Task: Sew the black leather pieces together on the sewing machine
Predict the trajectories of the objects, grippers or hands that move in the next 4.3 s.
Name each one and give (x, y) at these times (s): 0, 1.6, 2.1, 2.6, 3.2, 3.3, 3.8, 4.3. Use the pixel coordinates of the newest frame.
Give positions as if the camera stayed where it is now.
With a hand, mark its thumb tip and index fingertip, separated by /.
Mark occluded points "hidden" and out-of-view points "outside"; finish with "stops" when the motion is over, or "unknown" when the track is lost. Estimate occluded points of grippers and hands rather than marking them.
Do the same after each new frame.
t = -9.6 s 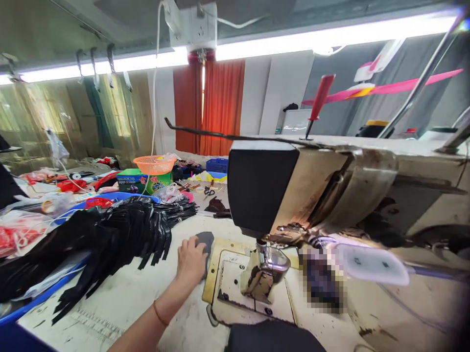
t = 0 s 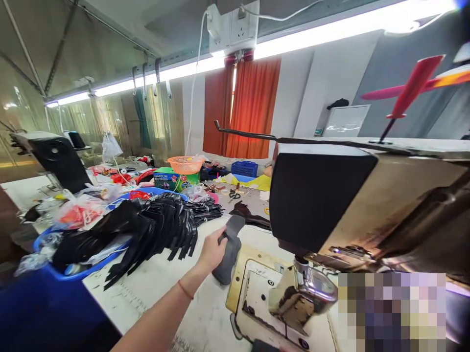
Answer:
black leather piece: (233, 233) outside outside (296, 319) (289, 290) (290, 289) (290, 289) (292, 285)
left hand: (225, 242)/(230, 230) outside/(307, 330) (309, 348)/(310, 347) (307, 299)/(307, 305) (305, 276)/(310, 275) (309, 275)/(312, 273) (307, 276)/(313, 271) (313, 268)/(312, 267)

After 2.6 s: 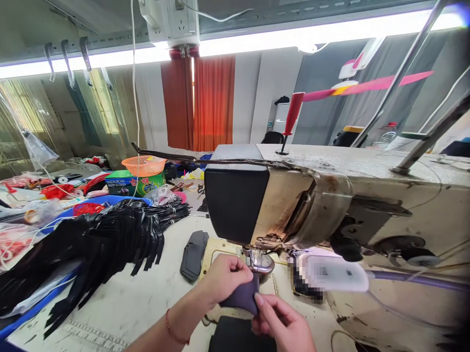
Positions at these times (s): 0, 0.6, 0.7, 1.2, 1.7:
black leather piece: (243, 295) (239, 273) (239, 272) stops
left hand: (251, 276)/(251, 280) (250, 258)/(254, 255) (252, 256)/(255, 253) (251, 257)/(256, 251) (255, 250)/(256, 248)
right hand: (255, 296)/(252, 307) (248, 274)/(245, 283) (249, 272)/(245, 282) stops

